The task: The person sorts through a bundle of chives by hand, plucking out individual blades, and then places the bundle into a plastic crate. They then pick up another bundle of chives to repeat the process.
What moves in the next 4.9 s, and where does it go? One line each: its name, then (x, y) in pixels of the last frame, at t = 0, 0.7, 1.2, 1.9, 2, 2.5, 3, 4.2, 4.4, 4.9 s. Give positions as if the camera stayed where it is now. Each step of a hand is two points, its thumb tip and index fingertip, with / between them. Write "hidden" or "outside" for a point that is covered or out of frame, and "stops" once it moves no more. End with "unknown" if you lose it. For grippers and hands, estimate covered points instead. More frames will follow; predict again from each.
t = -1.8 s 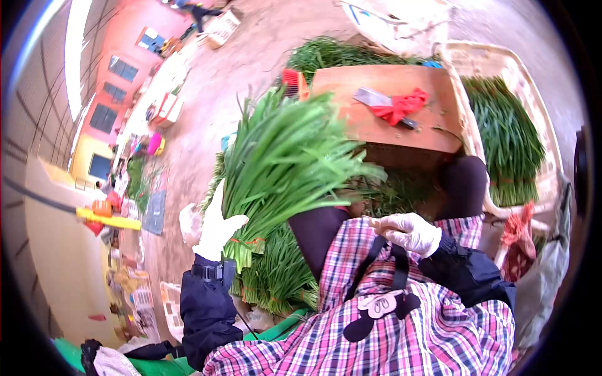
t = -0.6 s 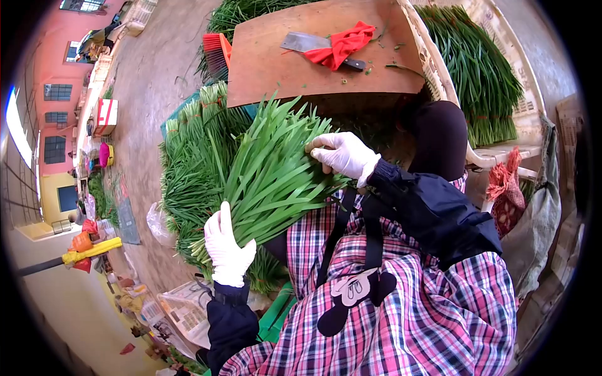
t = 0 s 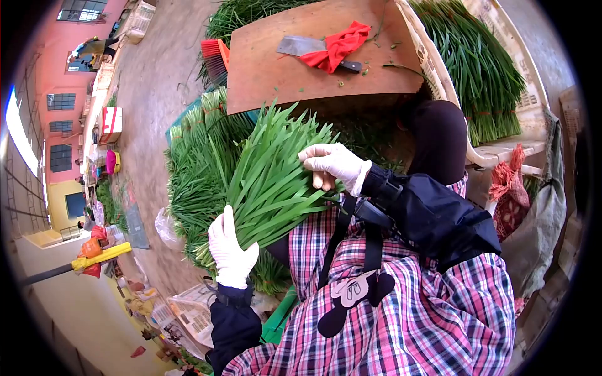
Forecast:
bundle of chives tied with a red band: (268, 185) (268, 184) (269, 184) (267, 183) (267, 182) (267, 182) (261, 189) (279, 185) stops
left hand: (250, 240)/(226, 206) (250, 238)/(227, 204) (254, 240)/(228, 201) (253, 239)/(228, 202) (253, 239)/(227, 201) (252, 240)/(228, 203) (265, 252)/(248, 224) (260, 215)/(232, 186) stops
right hand: (305, 162)/(301, 160) (301, 160)/(301, 163) (312, 136)/(310, 139) (308, 170)/(304, 160) (303, 172)/(300, 162) (314, 147)/(313, 154) (296, 215)/(270, 195) (334, 170)/(333, 161) (327, 172)/(329, 163) (335, 149)/(328, 144)

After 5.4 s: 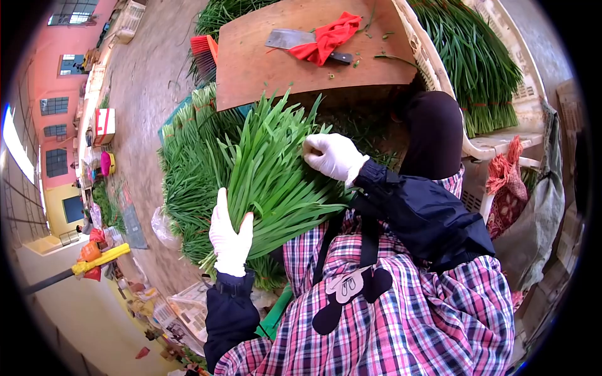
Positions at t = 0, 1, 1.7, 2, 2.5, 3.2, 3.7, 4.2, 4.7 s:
bundle of chives tied with a red band: (270, 180) hidden (269, 182) (273, 185) (271, 187) (271, 186) (270, 185) (276, 198) (276, 199)
right hand: (308, 156)/(309, 153) (293, 160)/(296, 160) (300, 210)/(299, 208) (312, 137)/(301, 126) (296, 154)/(294, 149) (307, 159)/(295, 150) (286, 165)/(289, 159) (302, 170)/(292, 156) (293, 179)/(291, 173)

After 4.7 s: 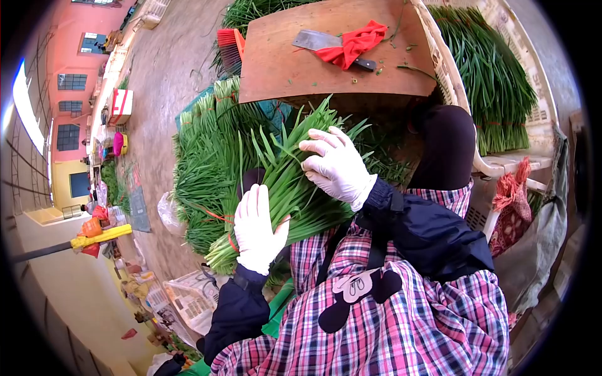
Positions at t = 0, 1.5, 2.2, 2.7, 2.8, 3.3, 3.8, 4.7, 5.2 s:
bundle of chives tied with a red band: (292, 193) (288, 198) (296, 195) (307, 191) (308, 192) (306, 185) (303, 184) (308, 196) (308, 198)
left hand: (284, 219)/(261, 185) (289, 234)/(286, 206) (289, 234)/(289, 206) (289, 235)/(288, 206) (288, 235)/(287, 206) (287, 235)/(277, 209) (271, 221)/(248, 182) (288, 237)/(280, 204) (284, 239)/(280, 204)
right hand: (311, 175)/(310, 168) (311, 176)/(305, 166) (303, 176)/(308, 173) (397, 118)/(383, 109) (381, 137)/(362, 132) (333, 219)/(326, 209) (405, 147)/(399, 119) (367, 167)/(360, 160) (348, 183)/(349, 175)

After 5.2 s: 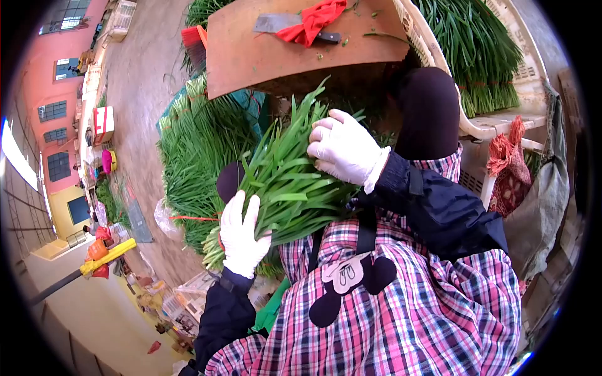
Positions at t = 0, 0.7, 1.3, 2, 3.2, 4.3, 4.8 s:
bundle of chives tied with a red band: (284, 186) (279, 179) (184, 128) (245, 81) (290, 91) (282, 97) (280, 102)
left hand: (268, 231)/(256, 197) (257, 208)/(236, 176) (163, 147)/(158, 140) (230, 108)/(214, 105) (240, 143)/(251, 137) (250, 127)/(263, 118) (253, 125)/(266, 117)
right hand: (323, 165)/(321, 156) (366, 79)/(356, 78) (263, 178)/(271, 130) (277, 97)/(280, 78) (304, 127)/(299, 109) (281, 155)/(267, 130) (287, 145)/(280, 116)

